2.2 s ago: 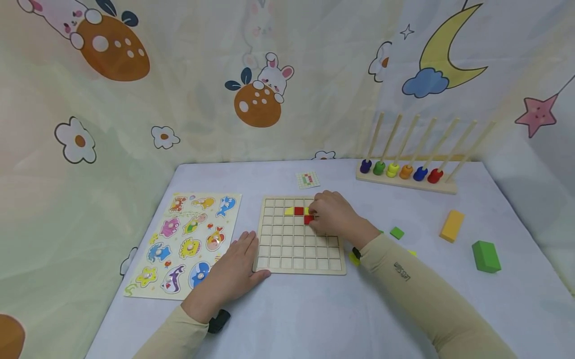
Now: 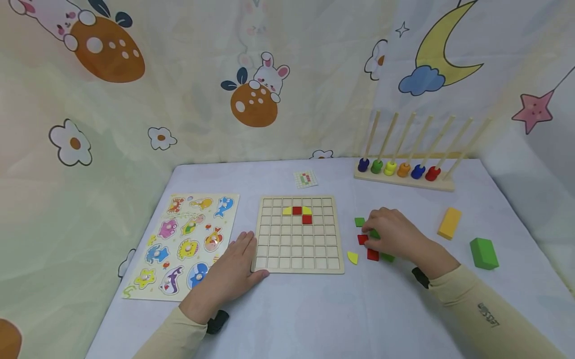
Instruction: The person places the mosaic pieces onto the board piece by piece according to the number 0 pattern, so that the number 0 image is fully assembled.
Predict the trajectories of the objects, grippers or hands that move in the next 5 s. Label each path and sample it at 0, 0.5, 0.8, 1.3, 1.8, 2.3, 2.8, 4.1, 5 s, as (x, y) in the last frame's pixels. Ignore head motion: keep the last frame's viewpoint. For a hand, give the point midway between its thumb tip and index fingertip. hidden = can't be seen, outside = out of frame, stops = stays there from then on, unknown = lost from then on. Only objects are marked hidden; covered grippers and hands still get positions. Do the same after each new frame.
red square mosaic tile: (363, 239) (363, 239) (363, 239) (353, 232) (343, 228) (330, 226) (315, 224) (307, 229) (307, 230)
right hand: (366, 242) (367, 244) (367, 244) (358, 236) (347, 232) (333, 230) (318, 229) (311, 232) (332, 220)

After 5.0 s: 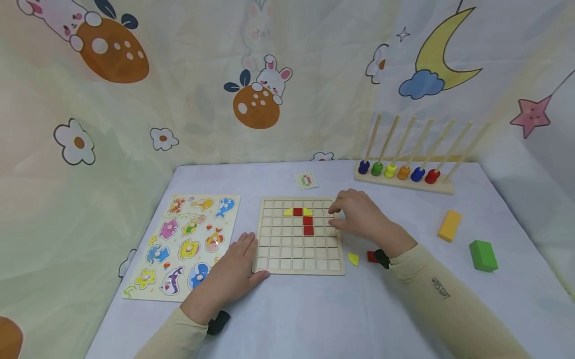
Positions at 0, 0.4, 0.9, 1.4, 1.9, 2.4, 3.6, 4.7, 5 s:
red square mosaic tile: (372, 256) (372, 256) (372, 256) (372, 256) (373, 255) (372, 255) (351, 236) (316, 234) (311, 237)
right hand: (333, 221) (356, 219) (375, 227) (376, 247) (378, 261) (377, 261) (356, 241) (320, 239) (315, 242)

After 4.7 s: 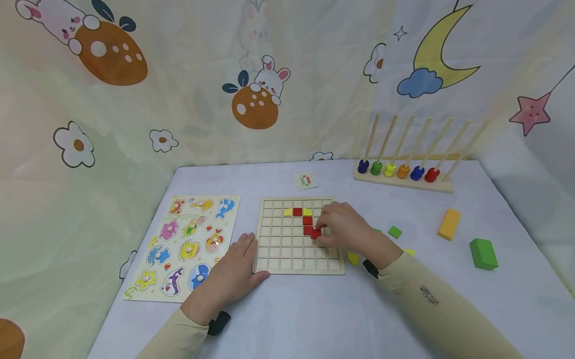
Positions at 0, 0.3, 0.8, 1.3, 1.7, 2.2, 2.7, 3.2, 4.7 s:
right hand: (320, 238) (314, 241) (313, 243) (313, 244) (313, 243) (329, 232) (358, 227) (383, 229) (407, 258)

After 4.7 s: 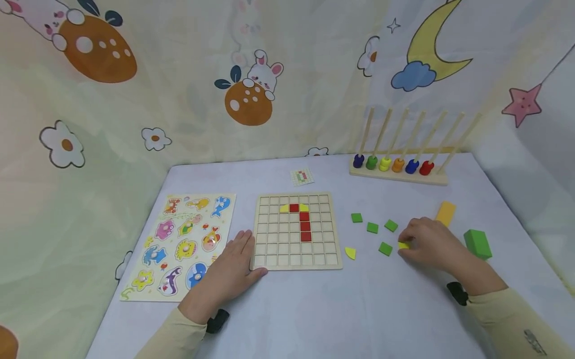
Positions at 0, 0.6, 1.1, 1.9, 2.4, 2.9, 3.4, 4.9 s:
yellow quarter-circle mosaic tile: (403, 245) (391, 232) (369, 219) (345, 220) (327, 230) (310, 241) (307, 245) (305, 246)
right hand: (403, 252) (391, 239) (369, 225) (344, 225) (326, 236) (309, 246) (306, 250) (311, 245)

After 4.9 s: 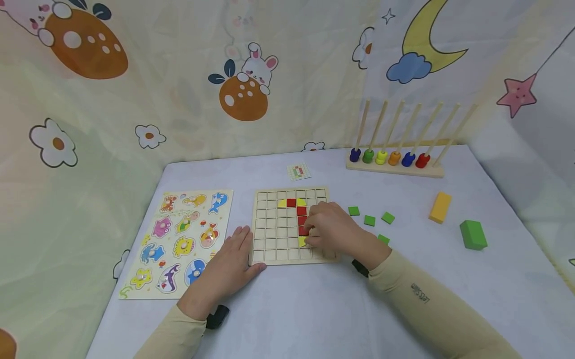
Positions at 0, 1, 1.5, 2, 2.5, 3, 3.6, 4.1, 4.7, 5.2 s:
green square mosaic tile: (384, 239) (384, 239) (384, 239) (383, 241) (382, 241) (369, 235) (334, 234) (316, 231) (301, 235) (294, 240)
right hand: (308, 240) (366, 225) (384, 235) (388, 245) (387, 247) (374, 240) (339, 238) (320, 235) (305, 239) (299, 244)

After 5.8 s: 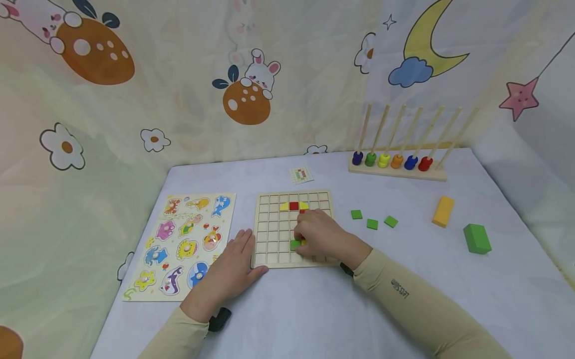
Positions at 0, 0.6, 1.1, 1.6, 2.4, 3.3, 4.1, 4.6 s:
yellow quarter-circle mosaic tile: (351, 250) (351, 250) (351, 250) (350, 248) (350, 248) (333, 242) (293, 241) (284, 245)
right hand: (300, 249) (314, 235) (345, 231) (356, 247) (358, 254) (338, 246) (298, 246) (290, 249)

